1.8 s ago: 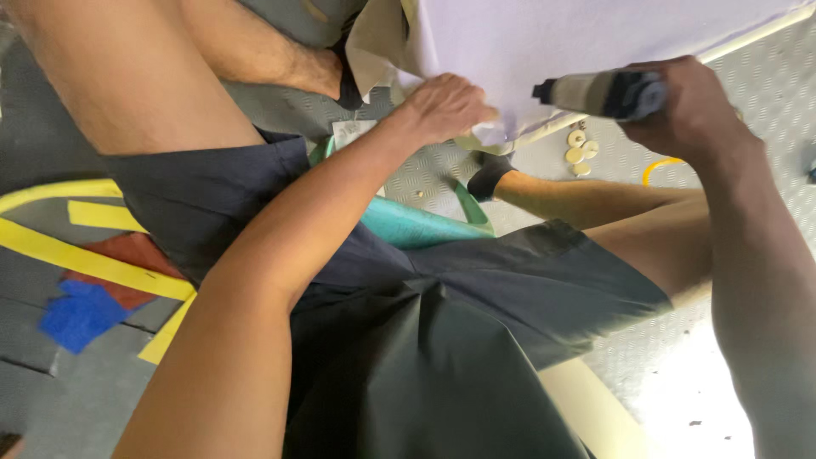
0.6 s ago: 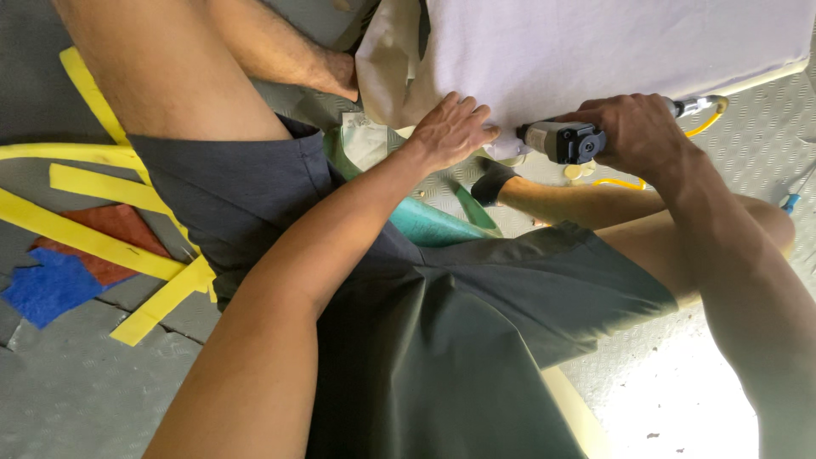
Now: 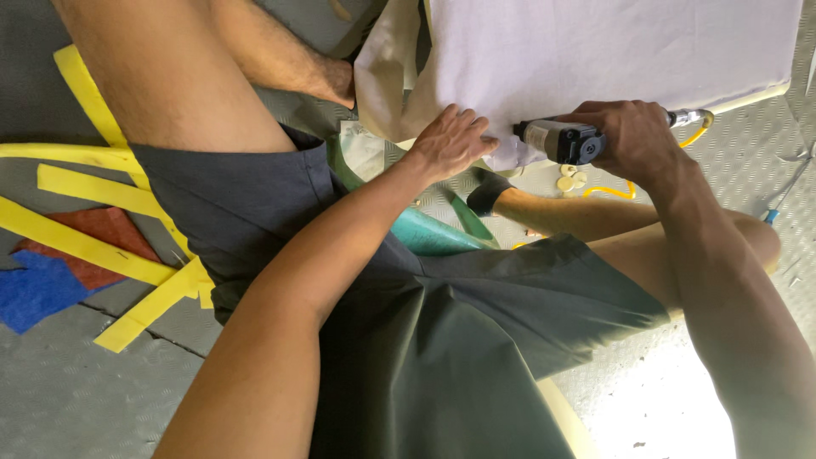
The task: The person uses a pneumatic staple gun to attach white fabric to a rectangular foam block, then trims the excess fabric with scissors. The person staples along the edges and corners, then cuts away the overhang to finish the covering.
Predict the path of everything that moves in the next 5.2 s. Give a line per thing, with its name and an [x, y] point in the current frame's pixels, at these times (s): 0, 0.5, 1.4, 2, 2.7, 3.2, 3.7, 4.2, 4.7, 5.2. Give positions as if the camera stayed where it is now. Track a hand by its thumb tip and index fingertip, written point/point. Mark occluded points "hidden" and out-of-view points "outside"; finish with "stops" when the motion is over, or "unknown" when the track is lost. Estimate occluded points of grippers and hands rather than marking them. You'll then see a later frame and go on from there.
pneumatic staple gun with yellow hose: [565, 140] [562, 139] [560, 115] [644, 71] [696, 66] [650, 45] [646, 49] [675, 45] [608, 75] [570, 107]
white fabric: [587, 66] [583, 66] [586, 57] [585, 87] [606, 86] [554, 78] [573, 77] [592, 55] [592, 34] [604, 34]
left hand: [480, 148]/[492, 145] [478, 149]/[488, 146] [475, 150]/[486, 150] [487, 75]/[493, 71] [554, 108]/[562, 110] [406, 164]/[408, 161] [450, 177]/[462, 180] [597, 204]/[625, 173] [444, 124]/[414, 77] [456, 97]/[448, 86]
right hand: [577, 150]/[559, 124] [579, 149]/[555, 121] [573, 124]/[552, 100] [635, 98]/[648, 78] [682, 86]/[692, 65] [642, 80]/[650, 46] [641, 85]/[651, 57] [656, 78]/[668, 39] [605, 107]/[611, 81] [590, 123]/[575, 97]

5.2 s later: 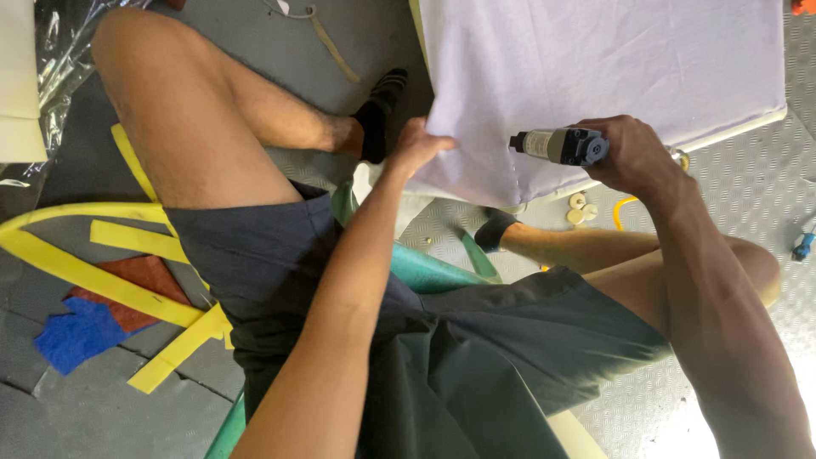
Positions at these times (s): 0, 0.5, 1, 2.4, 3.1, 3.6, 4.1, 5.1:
pneumatic staple gun with yellow hose: [565, 145] [559, 148] [557, 148] [558, 126] [559, 126] [535, 137] [547, 130] [551, 114]
white fabric: [593, 77] [606, 71] [604, 73] [597, 57] [594, 35] [567, 23] [588, 40] [591, 40]
left hand: [458, 142]/[451, 131] [508, 147]/[492, 133] [502, 145]/[490, 137] [493, 131]/[488, 128] [487, 124]/[480, 111] [470, 138]/[465, 129] [478, 133]/[473, 130] [477, 135]/[472, 130]
right hand: [586, 159]/[569, 136] [575, 154]/[553, 135] [571, 152]/[549, 134] [579, 131]/[553, 110] [578, 130]/[554, 107] [569, 138]/[532, 121] [572, 134]/[542, 118] [575, 116]/[549, 97]

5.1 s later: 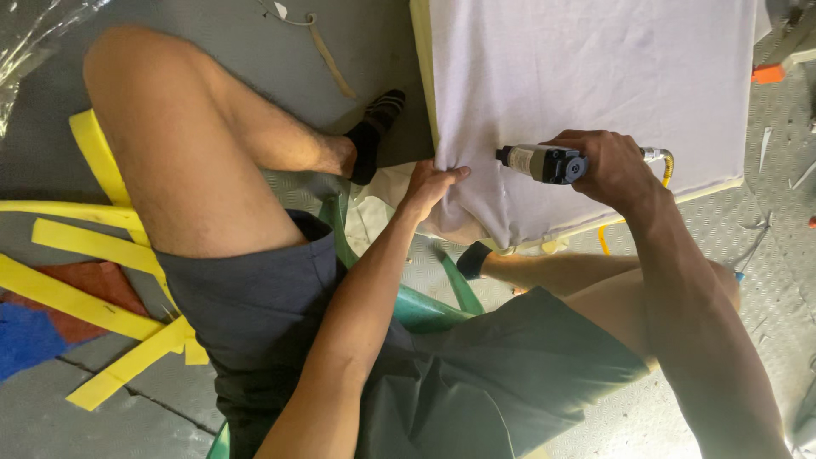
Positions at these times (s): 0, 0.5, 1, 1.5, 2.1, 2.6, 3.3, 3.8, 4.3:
pneumatic staple gun with yellow hose: [546, 163] [545, 163] [548, 149] [548, 138] [547, 134] [547, 136] [733, 133] [746, 56] outside
left hand: [470, 169]/[464, 162] [470, 170]/[464, 161] [469, 171]/[463, 162] [469, 171]/[465, 162] [469, 172]/[463, 168] [468, 173]/[462, 168] [461, 171]/[455, 166] [457, 157]/[447, 145] [480, 91]/[468, 87]
right hand: [568, 169]/[546, 148] [567, 173]/[545, 150] [574, 159]/[549, 136] [572, 147]/[549, 126] [571, 145]/[548, 124] [571, 147]/[547, 123] [705, 150]/[716, 131] [779, 133]/[796, 98] outside

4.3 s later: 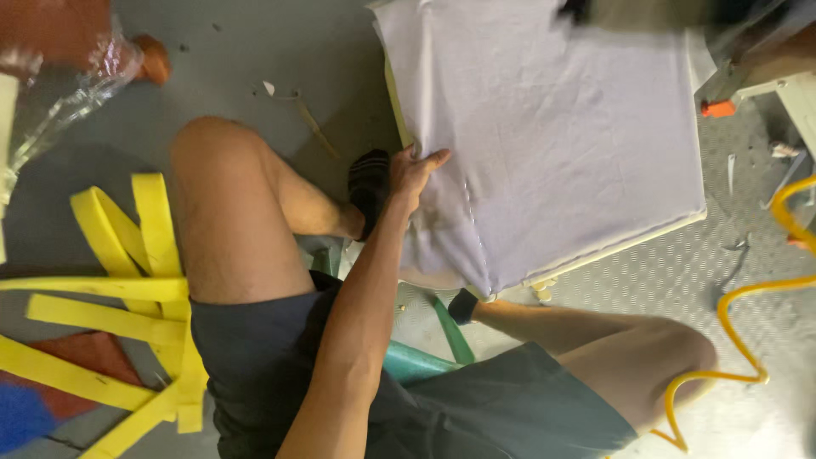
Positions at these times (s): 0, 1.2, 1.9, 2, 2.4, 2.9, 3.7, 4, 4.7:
pneumatic staple gun with yellow hose: [663, 13] [525, 183] [522, 182] [524, 182] [524, 184] [527, 168] [523, 163] [521, 148] [523, 137]
white fabric: [548, 134] [543, 124] [544, 122] [547, 123] [545, 125] [543, 120] stops
left hand: [452, 149]/[441, 145] [460, 163]/[452, 161] [464, 171]/[454, 162] [464, 171]/[452, 160] [464, 172]/[451, 161] [463, 171]/[453, 165] [464, 171]/[454, 165] [461, 171]/[455, 163] [465, 166]/[455, 161]
right hand: [650, 73]/[627, 19] [538, 190]/[510, 164] [535, 190]/[510, 165] [539, 190]/[514, 165] [536, 188]/[510, 165] [545, 179]/[521, 153] [541, 170]/[514, 147] [545, 159]/[515, 134] [551, 150]/[519, 122]

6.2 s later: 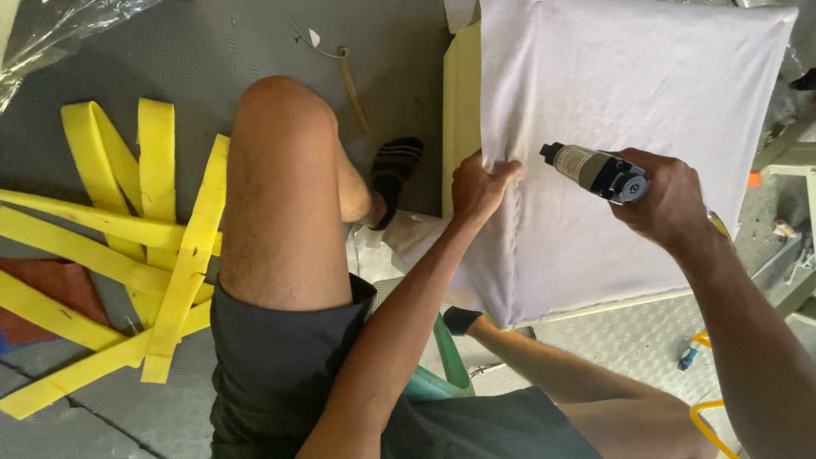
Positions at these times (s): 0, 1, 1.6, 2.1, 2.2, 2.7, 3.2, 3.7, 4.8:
pneumatic staple gun with yellow hose: [599, 173] [569, 183] [588, 159] [576, 160] [575, 161] [576, 158] [576, 157] [583, 133] [586, 107]
left hand: [522, 166]/[500, 164] [507, 162]/[503, 159] [510, 157]/[502, 151] [505, 147]/[499, 145] [505, 147]/[500, 146] [506, 147]/[497, 152] [506, 148]/[500, 147] [504, 149]/[497, 150] [505, 150]/[496, 154]
right hand: [611, 189]/[605, 160] [594, 200]/[568, 168] [607, 175]/[595, 148] [600, 180]/[578, 144] [600, 178]/[576, 144] [602, 171]/[580, 145] [605, 168]/[592, 145] [603, 148]/[597, 131] [601, 122]/[604, 109]

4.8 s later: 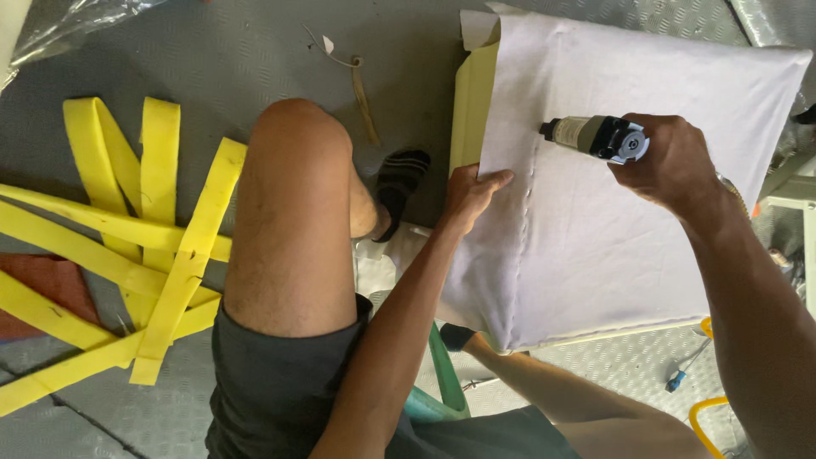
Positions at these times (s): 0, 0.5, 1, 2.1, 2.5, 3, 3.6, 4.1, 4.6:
pneumatic staple gun with yellow hose: [598, 136] [608, 125] [599, 129] [603, 114] [601, 115] [619, 101] [612, 103] [608, 96] [620, 74]
left hand: [514, 171]/[504, 174] [515, 171]/[509, 168] [516, 172]/[508, 172] [517, 171]/[507, 170] [515, 171]/[508, 171] [522, 156]/[511, 153] [539, 101]/[524, 112] [527, 102]/[514, 121] [525, 109]/[506, 130]
right hand: [613, 152]/[616, 139] [615, 150]/[618, 128] [611, 149]/[618, 138] [618, 133]/[618, 122] [615, 135]/[614, 121] [622, 130]/[623, 104] [624, 127]/[630, 110] [620, 114]/[623, 102] [626, 96]/[635, 66]

